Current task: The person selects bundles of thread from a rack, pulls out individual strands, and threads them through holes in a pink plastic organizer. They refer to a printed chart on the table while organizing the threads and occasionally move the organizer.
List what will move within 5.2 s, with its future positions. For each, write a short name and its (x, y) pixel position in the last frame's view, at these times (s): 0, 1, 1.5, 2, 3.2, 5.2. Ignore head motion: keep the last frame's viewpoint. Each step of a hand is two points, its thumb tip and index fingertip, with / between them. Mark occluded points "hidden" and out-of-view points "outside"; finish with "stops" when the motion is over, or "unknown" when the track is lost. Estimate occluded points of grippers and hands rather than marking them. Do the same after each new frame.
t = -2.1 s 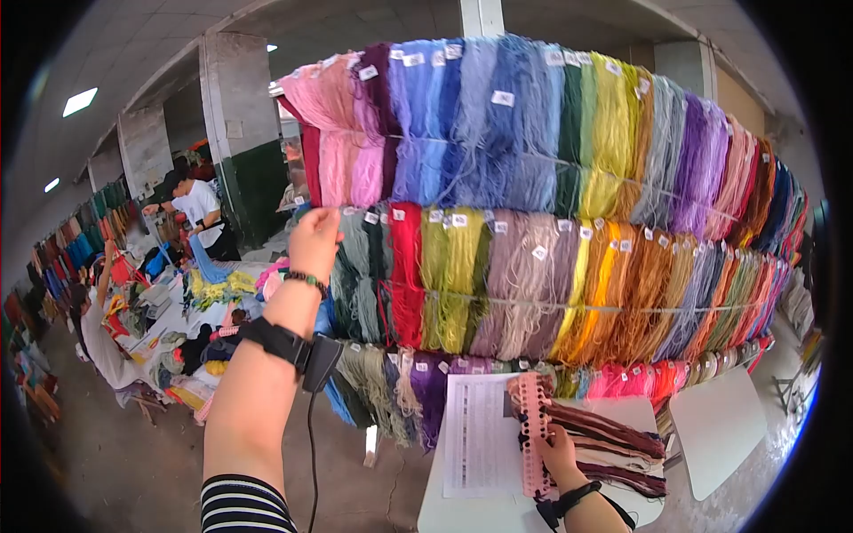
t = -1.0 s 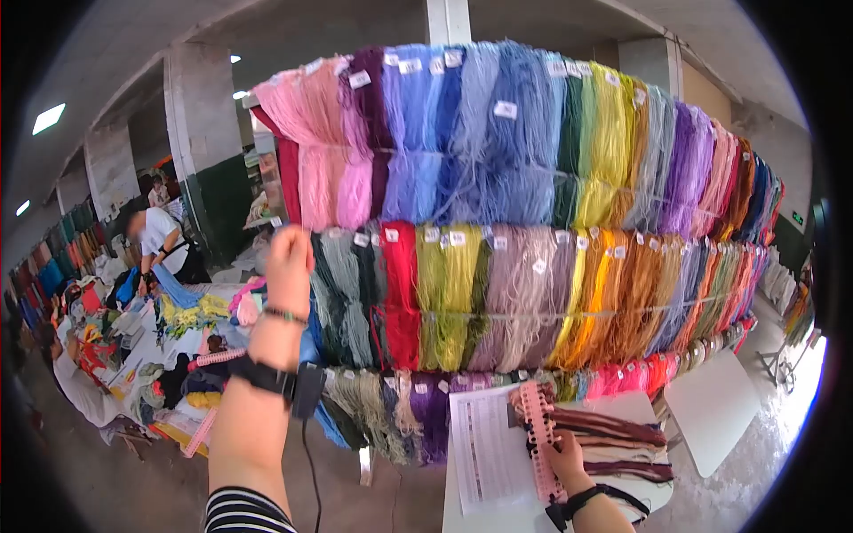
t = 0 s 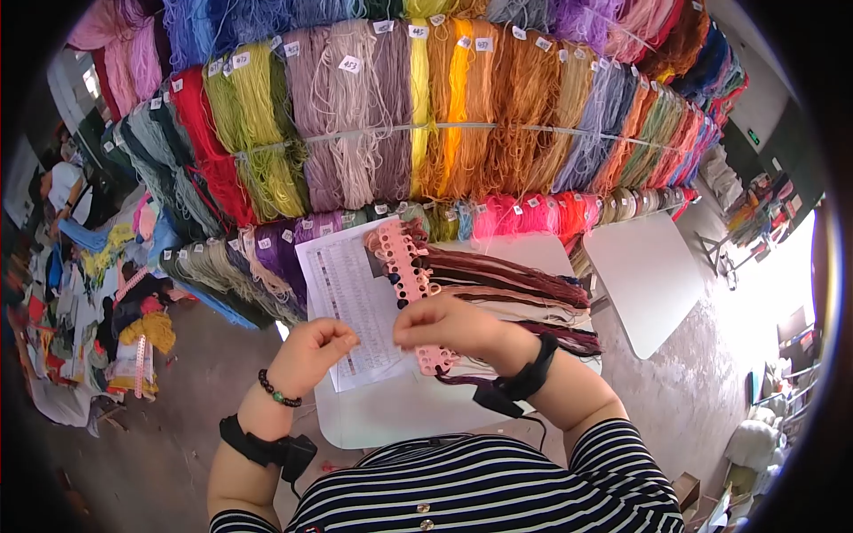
pink plastic thread organizer: (411, 293) (411, 293) (411, 293) (400, 281) (402, 294) (426, 315)
pale pink thread strand: (376, 341) (511, 289) (386, 284) (379, 240) (379, 235) hidden
left hand: (353, 339)/(355, 340) (358, 316)/(360, 316) (388, 297)/(397, 289) (370, 249)/(373, 249) (367, 227)/(369, 219) unknown
right hand: (400, 340)/(398, 345) (690, 177)/(682, 172) (390, 281)/(388, 276) (396, 234)/(397, 241) (390, 239)/(392, 237) unknown

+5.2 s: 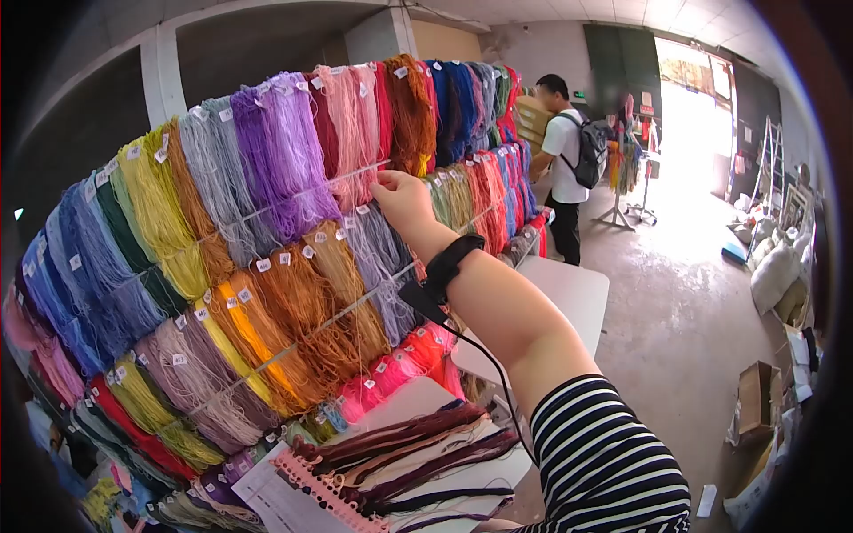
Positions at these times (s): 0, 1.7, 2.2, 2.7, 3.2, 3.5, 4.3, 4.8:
pink plastic thread organizer: (327, 498) (327, 498) (327, 498) (341, 501) (349, 501) (351, 502) (343, 505) (343, 493)
coral pink thread strand: hidden (375, 132) (327, 509) (255, 493) (255, 493) (255, 494) (279, 491) (235, 509)

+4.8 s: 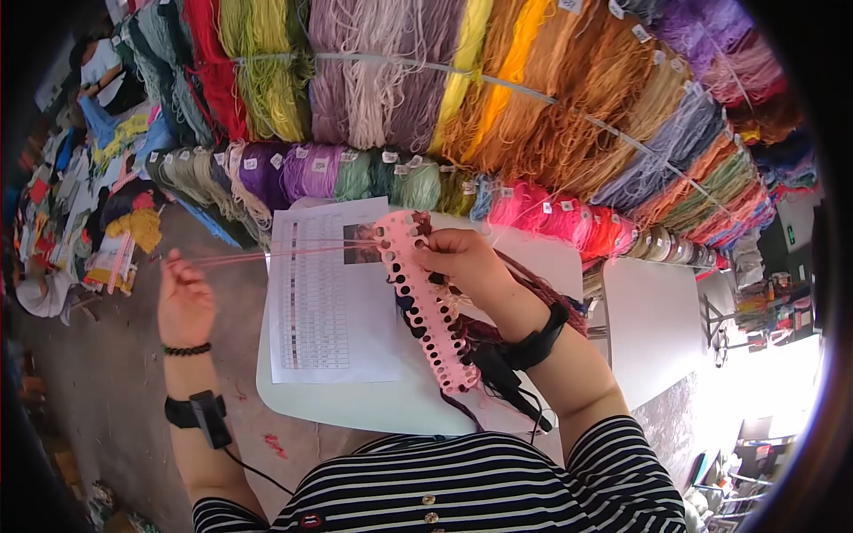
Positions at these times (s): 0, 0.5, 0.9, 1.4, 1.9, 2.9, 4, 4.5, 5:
pink plastic thread organizer: (426, 301) (450, 326) (485, 321) (489, 282) stops
coral pink thread strand: (280, 252) (344, 245) stops
left hand: (160, 268)/(173, 253) (265, 336)/(239, 300) (322, 367)/(285, 318) (326, 366)/(294, 323) stops
right hand: (417, 256)/(418, 261) (448, 275)/(450, 281) (503, 256)/(500, 264) (502, 224)/(506, 229) (711, 525)/(734, 507) (656, 508)/(682, 504) unknown

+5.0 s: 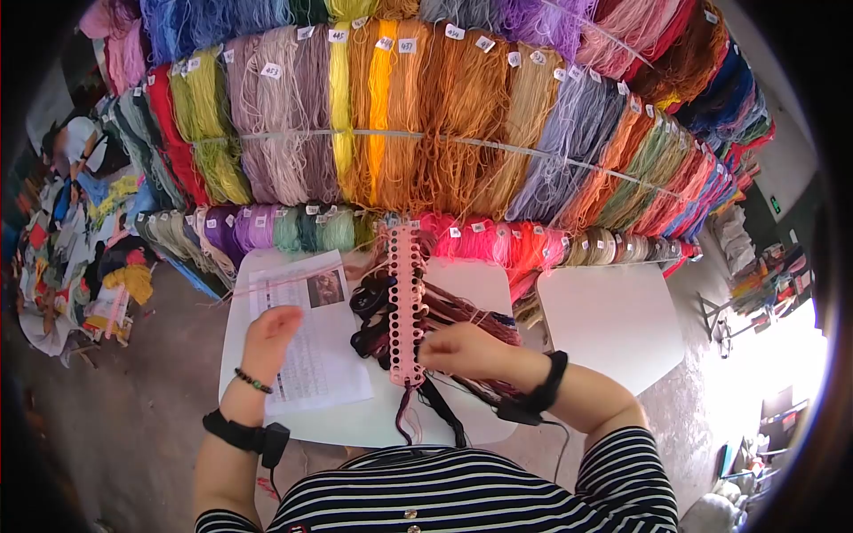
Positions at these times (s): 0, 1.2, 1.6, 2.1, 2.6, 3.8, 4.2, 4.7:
pink plastic thread organizer: (405, 304) (406, 310) (404, 310) (407, 316) (399, 318) (388, 342) (394, 344) (404, 359)
light peach thread strand: (416, 344) (388, 239) (389, 246) (346, 237) (254, 285) (225, 298) (204, 326) (238, 303)
left hand: (295, 324)/(296, 313) (382, 248)/(382, 229) (386, 239)/(386, 224) (313, 214)/(321, 217) (182, 271)/(193, 269) (151, 281)/(154, 308) (172, 319)/(173, 357) (124, 287)/(131, 292)
right hand: (427, 351)/(429, 349) (398, 243)/(399, 249) (402, 246)/(401, 244) (402, 266)/(413, 271) (384, 269)/(389, 275) (380, 290)/(381, 294) (387, 295)/(387, 300) (406, 312)/(406, 317)

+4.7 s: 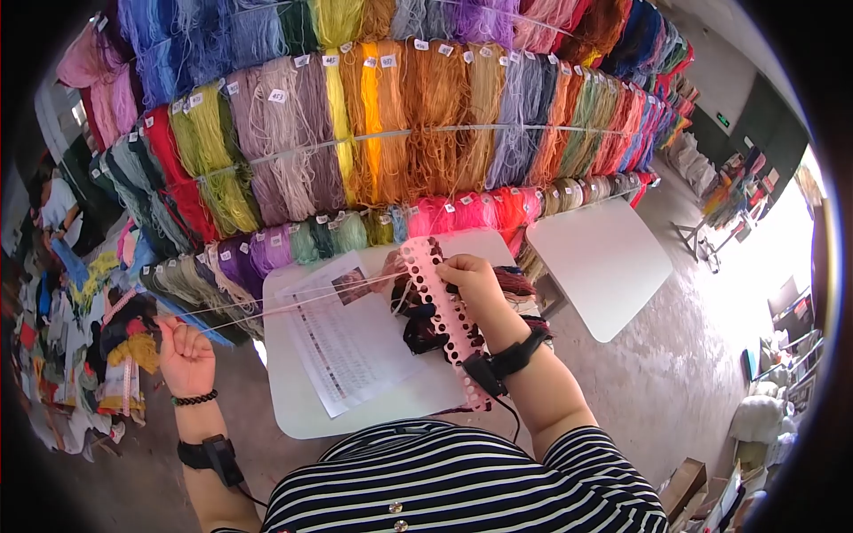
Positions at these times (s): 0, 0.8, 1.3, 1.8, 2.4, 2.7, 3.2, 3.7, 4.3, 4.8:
pink plastic thread organizer: (444, 317) (408, 318) (404, 318) (469, 294) (434, 309) (435, 307) (434, 311) (434, 315) (427, 305) (427, 305)
light peach thread strand: (287, 305) (357, 280) (353, 281) (238, 307) hidden hidden hidden hidden hidden hidden
light pink thread strand: hidden hidden hidden hidden hidden hidden (87, 83) (82, 102) (236, 410) (356, 325)
left hand: (163, 319)/(174, 321) (359, 285)/(354, 292) (351, 285)/(350, 289) (159, 312)/(166, 311) (120, 291)/(126, 292) (72, 170)/(79, 168) (85, 78)/(88, 79) (94, 94)/(97, 92) (233, 416)/(234, 421) (350, 327)/(356, 329)
right hand: (441, 267)/(441, 273) (396, 272)/(402, 276) (393, 274)/(398, 277) (470, 236)/(469, 244) (433, 263)/(443, 265) (449, 282)/(458, 277) (448, 316)/(457, 307) (445, 316)/(457, 309) (445, 308)/(450, 294) (366, 333)/(353, 334)

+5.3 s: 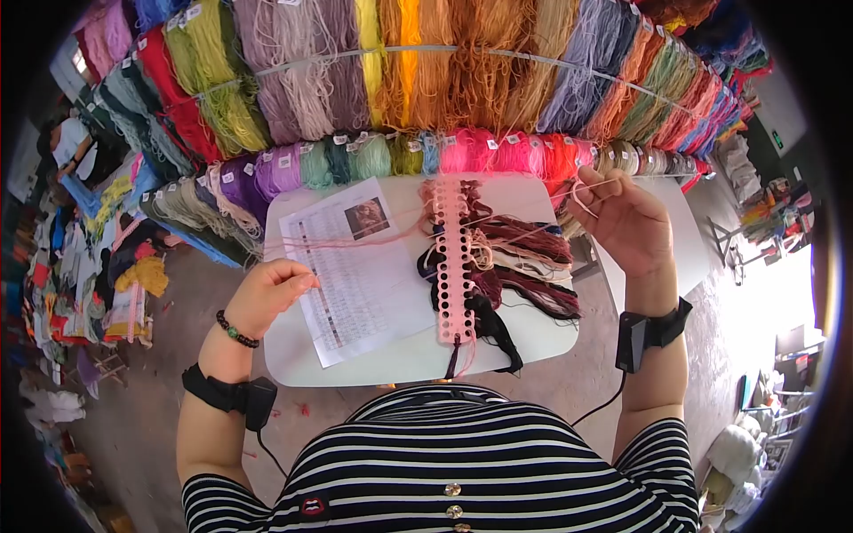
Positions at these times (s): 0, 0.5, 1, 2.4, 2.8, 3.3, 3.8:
light pink thread strand: (513, 236) (613, 255) (430, 208) (428, 201) (445, 207) (337, 187) (327, 214)
left hand: (310, 284)/(315, 286) (397, 280)/(400, 279) (418, 201)/(423, 200) (424, 194)/(421, 182) (447, 198)/(450, 186) (233, 179)/(246, 175) (297, 321)/(267, 286)
right hand: (630, 178)/(623, 189) (707, 204)/(701, 205) (454, 196)/(453, 203) (450, 195)/(451, 201) (458, 192)/(453, 196) (450, 204)/(447, 203) (455, 243)/(468, 239)

